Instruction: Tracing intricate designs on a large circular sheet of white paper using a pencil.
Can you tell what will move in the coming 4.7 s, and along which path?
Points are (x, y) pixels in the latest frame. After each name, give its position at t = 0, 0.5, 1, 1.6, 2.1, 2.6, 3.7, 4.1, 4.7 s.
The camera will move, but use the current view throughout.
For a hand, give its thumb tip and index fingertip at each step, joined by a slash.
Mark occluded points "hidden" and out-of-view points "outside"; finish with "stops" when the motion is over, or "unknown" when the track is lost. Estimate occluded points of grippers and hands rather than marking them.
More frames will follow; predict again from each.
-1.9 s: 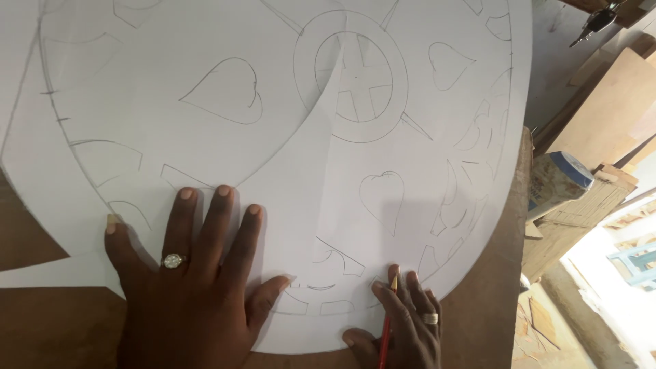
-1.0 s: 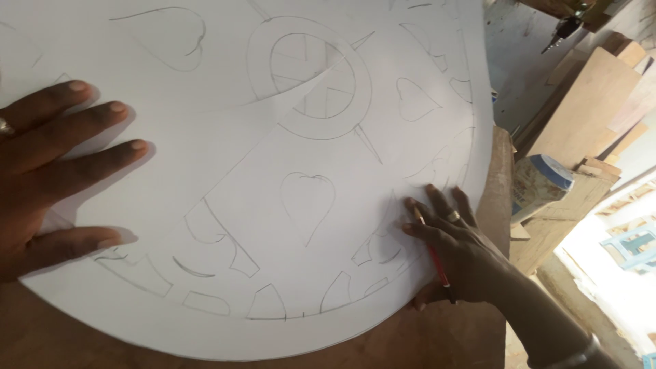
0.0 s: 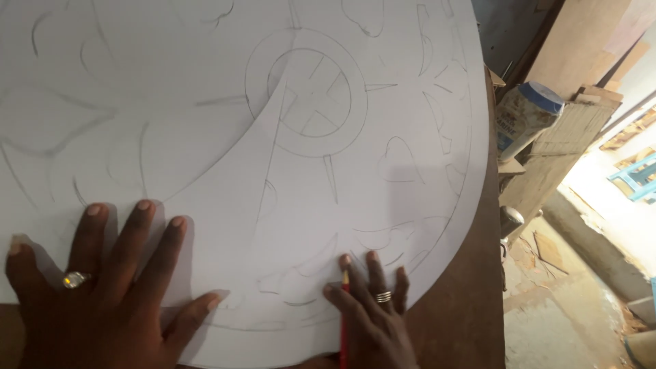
large circular white paper sheet with drawn designs: (256, 138) (253, 132) (264, 143) (247, 146) (253, 155) (259, 164) (248, 164) stops
red pencil: (345, 326) (295, 324) (386, 304) (356, 336) (333, 324) (333, 323) (329, 329) stops
left hand: (205, 311)/(171, 236) (202, 295)/(138, 230) (204, 303)/(147, 237) (259, 287)/(207, 223) (256, 278)/(203, 222) (251, 277)/(197, 222) (249, 283)/(193, 225) stops
right hand: (331, 324)/(329, 287) (249, 353)/(282, 274) (348, 326)/(364, 259) (311, 334)/(321, 273) (296, 315)/(304, 306) (289, 304)/(299, 304) (286, 310)/(292, 308) stops

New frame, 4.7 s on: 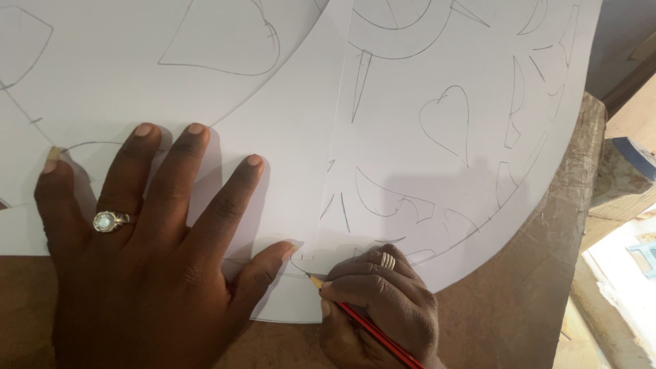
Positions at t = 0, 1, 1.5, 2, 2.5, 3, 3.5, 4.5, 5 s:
left hand: (289, 250)/(238, 167) (290, 250)/(241, 168) (289, 252)/(240, 168) (290, 249)/(242, 168) (291, 250)/(242, 167) (291, 250)/(242, 167) (290, 251)/(242, 169) (288, 254)/(243, 171) (277, 256)/(245, 174)

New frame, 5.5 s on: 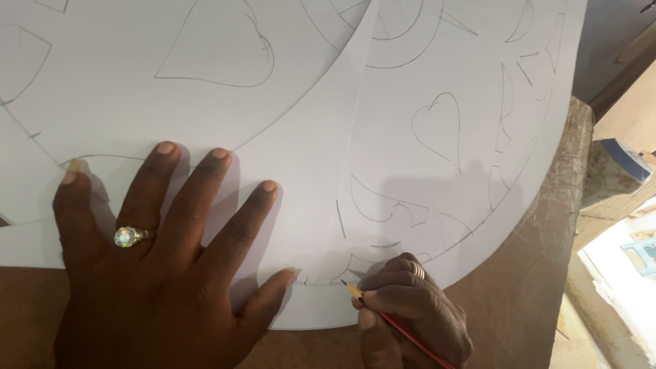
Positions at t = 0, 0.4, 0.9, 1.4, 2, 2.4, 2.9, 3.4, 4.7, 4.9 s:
red pencil: (401, 330) (381, 328) (380, 333) (377, 333) (370, 340) (367, 338) (364, 337) (365, 337) (378, 336) (377, 335)
right hand: (361, 297)/(370, 299) (352, 299)/(360, 300) (344, 303)/(354, 302) (339, 303)/(352, 306) (331, 306)/(346, 312) (322, 303)/(335, 310) (319, 303)/(332, 307) (319, 304)/(330, 307) (336, 301)/(346, 304) (336, 303)/(345, 301)

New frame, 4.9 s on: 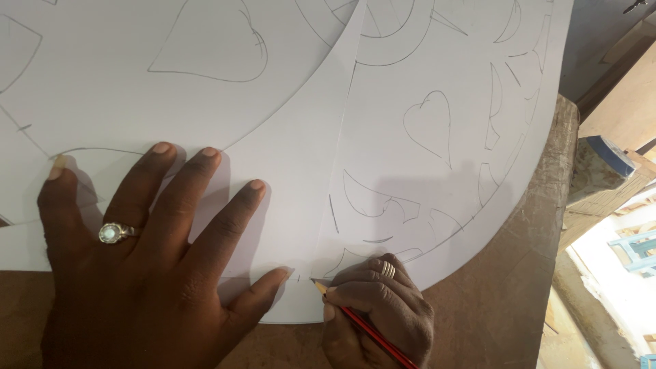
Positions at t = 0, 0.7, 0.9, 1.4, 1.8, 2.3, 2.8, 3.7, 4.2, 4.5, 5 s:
red pencil: (366, 327) (367, 328) (366, 328) (364, 329) (362, 331) (364, 331) (364, 334) (379, 325) (377, 327) (376, 327) (387, 323)
left hand: (277, 275)/(242, 192) (276, 276)/(242, 189) (278, 275)/(241, 190) (277, 276)/(241, 193) (286, 279)/(235, 203) (291, 282)/(235, 200) (290, 283)/(235, 198) (286, 270)/(239, 195) (291, 266)/(246, 191) stops
right hand: (326, 298)/(334, 296) (326, 295)/(333, 294) (325, 294)/(333, 293) (323, 297)/(330, 295) (322, 299)/(328, 297) (323, 296)/(330, 295) (322, 300)/(330, 296) (338, 291)/(348, 290) (336, 293)/(346, 288) (334, 291)/(344, 286) (342, 292)/(351, 287)

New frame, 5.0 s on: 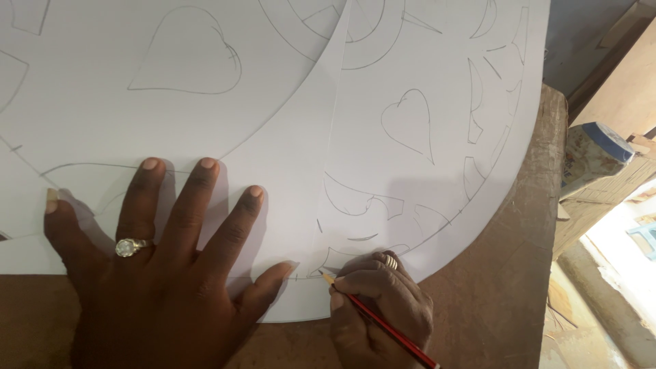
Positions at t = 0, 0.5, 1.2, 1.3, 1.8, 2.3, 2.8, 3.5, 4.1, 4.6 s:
red pencil: (380, 321) (371, 326) stops

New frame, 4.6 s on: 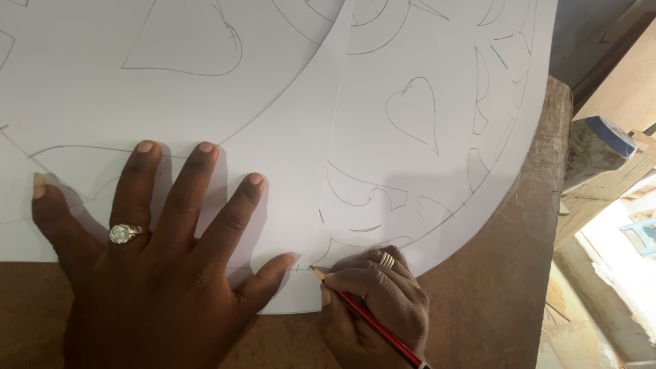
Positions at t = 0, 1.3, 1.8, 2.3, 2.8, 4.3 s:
large circular white paper sheet with drawn designs: (293, 108) (292, 107) (292, 107) (291, 107) (292, 106) (281, 93)
red pencil: (371, 319) (373, 318) (370, 318) (370, 320) (373, 318) (407, 311)
left hand: (286, 263)/(242, 189) (288, 263)/(242, 189) (289, 263)/(241, 189) (288, 264)/(241, 188) (288, 264)/(240, 190) (264, 254)/(226, 179)
right hand: (326, 287)/(334, 284) (324, 280)/(336, 278) (324, 285)/(333, 281) (324, 288)/(332, 284) (326, 280)/(336, 279) (375, 261)/(370, 250)

